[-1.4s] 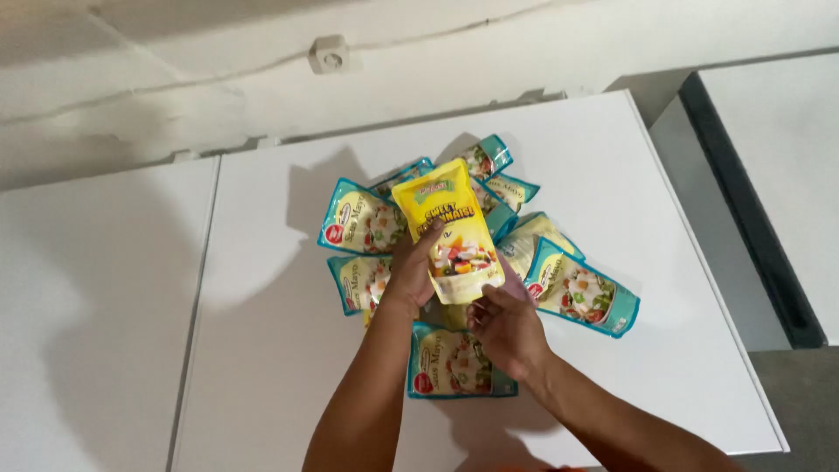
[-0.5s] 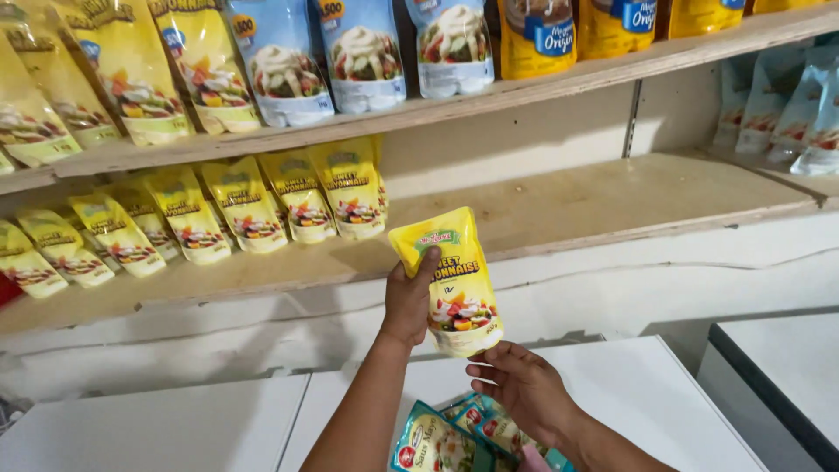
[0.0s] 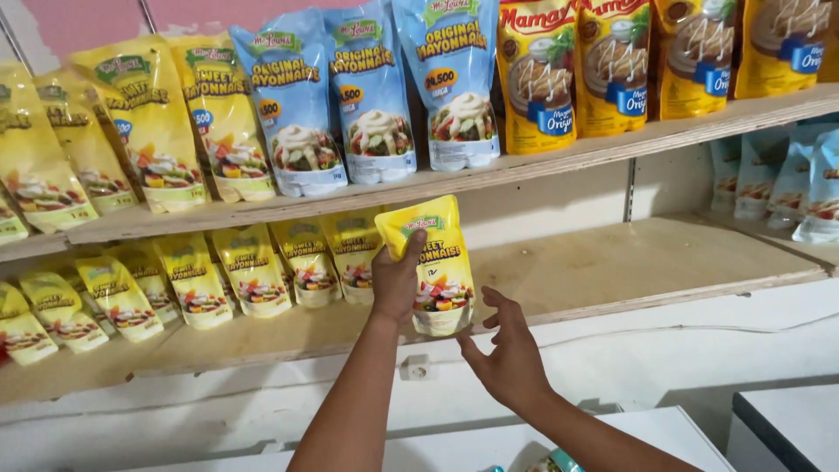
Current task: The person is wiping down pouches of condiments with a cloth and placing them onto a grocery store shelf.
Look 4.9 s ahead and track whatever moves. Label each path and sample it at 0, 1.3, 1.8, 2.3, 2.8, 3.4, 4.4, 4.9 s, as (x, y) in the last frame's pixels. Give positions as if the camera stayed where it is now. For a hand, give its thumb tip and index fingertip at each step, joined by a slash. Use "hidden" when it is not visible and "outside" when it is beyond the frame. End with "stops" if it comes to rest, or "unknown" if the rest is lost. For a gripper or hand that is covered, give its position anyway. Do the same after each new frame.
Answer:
yellow sweet mayonnaise pouch: (433, 266) (415, 247) (410, 235) (413, 229) stops
left hand: (420, 234)/(423, 231) (404, 282)/(397, 261) (419, 291)/(407, 262) (427, 292)/(420, 283) stops
right hand: (459, 342)/(488, 289) (411, 289)/(430, 274) (403, 261)/(412, 254) (399, 248)/(407, 244) (410, 243)/(420, 247) (400, 238)/(416, 241) (401, 246)/(421, 246) (418, 286)/(444, 251)

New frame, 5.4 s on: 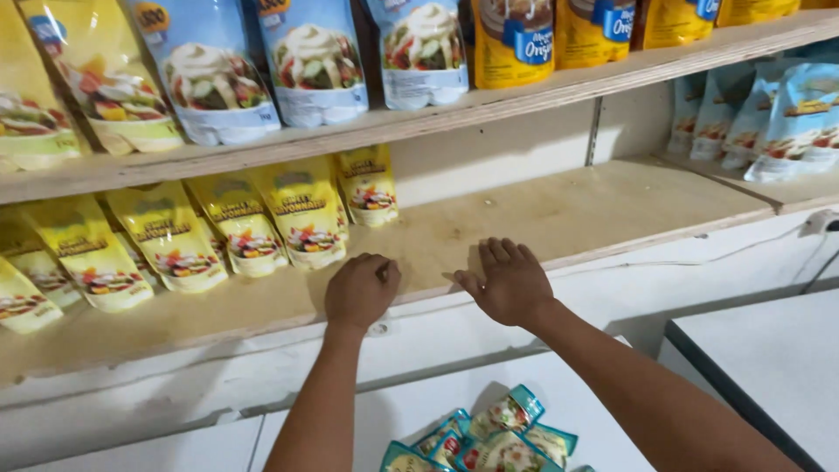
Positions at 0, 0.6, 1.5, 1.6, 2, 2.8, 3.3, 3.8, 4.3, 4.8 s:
left hand: (394, 265)/(388, 272) (502, 461)/(495, 437) outside outside outside outside (486, 462)/(524, 455) outside outside outside
right hand: (462, 276)/(488, 241) outside/(527, 441) outside outside outside outside (583, 455)/(550, 453) outside/(580, 442) outside outside

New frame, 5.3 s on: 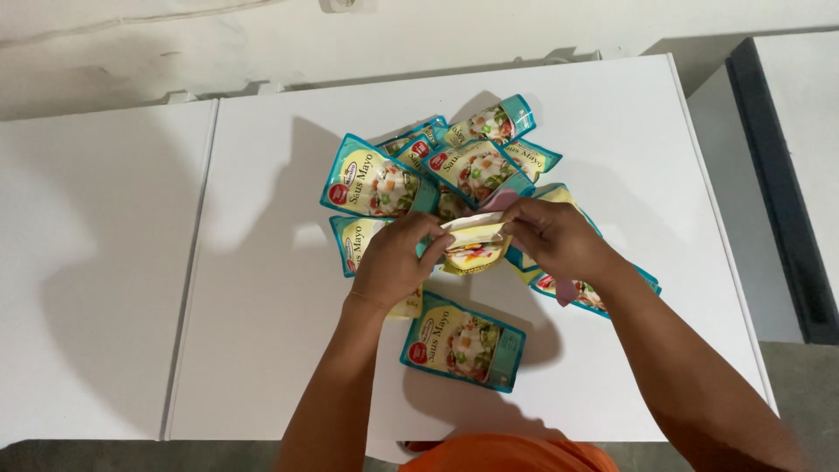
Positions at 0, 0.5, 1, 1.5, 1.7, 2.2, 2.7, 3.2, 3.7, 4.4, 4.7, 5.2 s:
yellow sweet mayonnaise pouch: (475, 245) (482, 254) (478, 262) (468, 256) (445, 215) (468, 243) (414, 229) (415, 244) (495, 225) (462, 241) (461, 243) (476, 248)
pink cloth: (537, 249) (513, 220) (541, 266) (467, 205) (460, 238) (488, 195) (417, 288) (494, 268) (561, 326) stops
left hand: (453, 241)/(439, 236) (458, 252)/(445, 246) (429, 234)/(475, 235) (453, 241)/(471, 234) (399, 215)/(443, 210) (417, 209)/(462, 199) (373, 210)/(429, 196) (368, 212)/(425, 197) (477, 225)/(465, 208) (411, 192)/(423, 190) (442, 207)/(447, 196) (406, 213)/(461, 200)
right hand: (507, 231)/(504, 225) (508, 233)/(502, 229) (507, 194)/(499, 196) (475, 233)/(462, 222) (433, 307)/(421, 261) (482, 226)/(482, 188) (429, 303)/(424, 281) (477, 213)/(486, 166) (525, 205)/(471, 213) (507, 208)/(441, 245) (471, 226)/(453, 229) (430, 289)/(429, 226)

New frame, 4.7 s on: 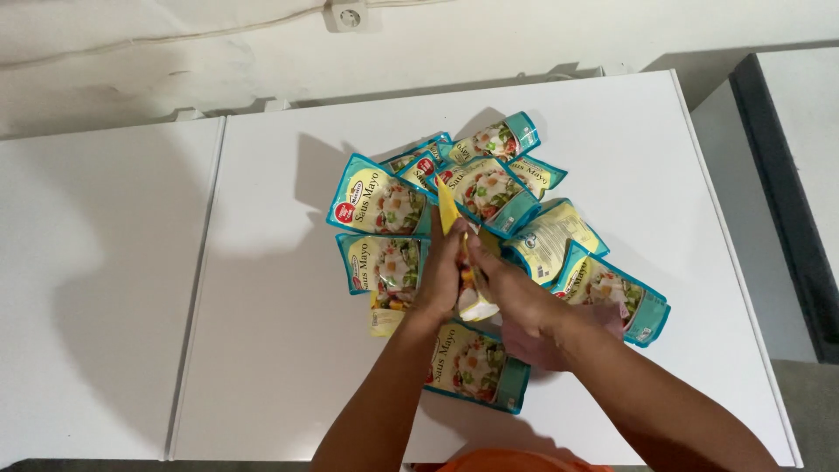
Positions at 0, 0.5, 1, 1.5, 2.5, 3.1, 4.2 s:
yellow sweet mayonnaise pouch: (464, 256) (478, 260) (470, 262) (466, 268) (518, 230) (518, 230) (507, 212)
left hand: (446, 222)/(451, 211) (411, 228)/(465, 215) (405, 229)/(451, 211) (408, 235)/(474, 227) (523, 285)/(534, 225) (535, 296)/(507, 278) (520, 292)/(525, 277)
right hand: (474, 240)/(457, 243) (436, 302)/(433, 241) (438, 295)/(444, 234) (490, 220)/(496, 191) (533, 215)/(479, 218) (548, 195)/(492, 196) (548, 165)/(507, 160)

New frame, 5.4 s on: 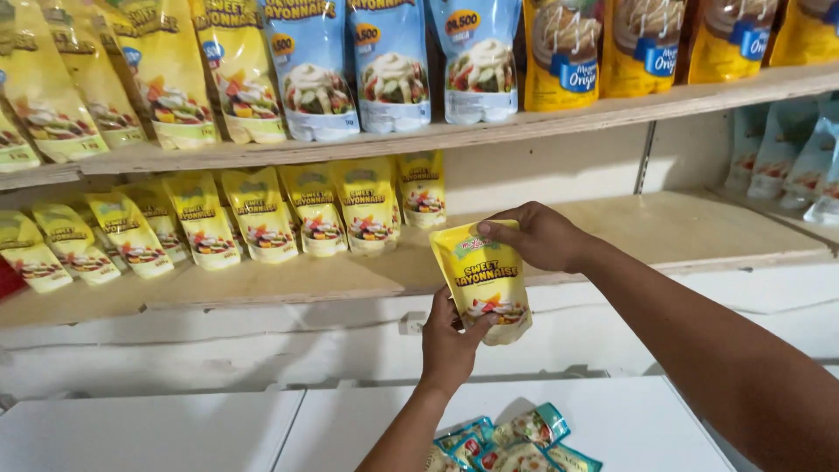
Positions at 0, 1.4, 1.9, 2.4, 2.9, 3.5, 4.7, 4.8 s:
yellow sweet mayonnaise pouch: (484, 281) (426, 217) (421, 204) (416, 197) (418, 195) (426, 180) hidden hidden
left hand: (494, 318)/(466, 285) (412, 259)/(409, 250) (418, 253)/(404, 244) (422, 252)/(413, 243) (422, 251)/(414, 246) (429, 261)/(427, 260) outside outside
right hand: (482, 232)/(479, 236) (429, 260)/(437, 239) (423, 235)/(431, 217) (418, 220)/(421, 207) (424, 235)/(437, 215) (478, 324)/(471, 287) outside outside

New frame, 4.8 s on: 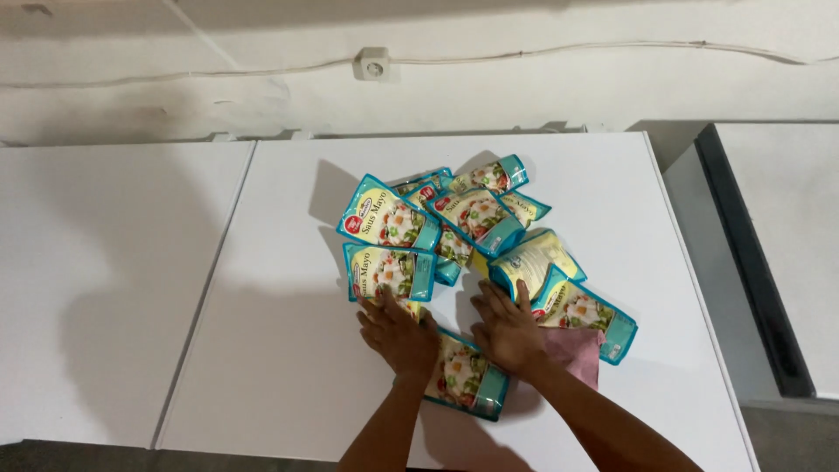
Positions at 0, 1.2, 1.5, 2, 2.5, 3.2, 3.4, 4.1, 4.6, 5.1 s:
yellow sweet mayonnaise pouch: (409, 312) (442, 343) (451, 341) (462, 324) (476, 317) (456, 340) (441, 325) (425, 335) (437, 332) (425, 330)
pink cloth: (569, 355) (526, 335) (520, 340) (521, 342) (509, 354) (515, 333) (497, 324) (484, 346) (490, 354) (478, 349)
left hand: (427, 315)/(398, 286) (432, 341)/(467, 335) (453, 347)/(472, 349) (438, 341)/(466, 344) (470, 362)/(487, 329) (485, 343)/(487, 337) (465, 335)/(473, 319) (422, 307)/(465, 311) (449, 323)/(472, 324) (438, 324)/(451, 309)
right hand: (476, 331)/(476, 302) (503, 289)/(488, 309) (445, 339)/(442, 314) (432, 354)/(426, 320) (476, 289)/(484, 298) (480, 282)/(480, 265) (446, 337)/(448, 284) (449, 313)/(466, 269) (470, 303)/(489, 283) (461, 300)/(483, 273)

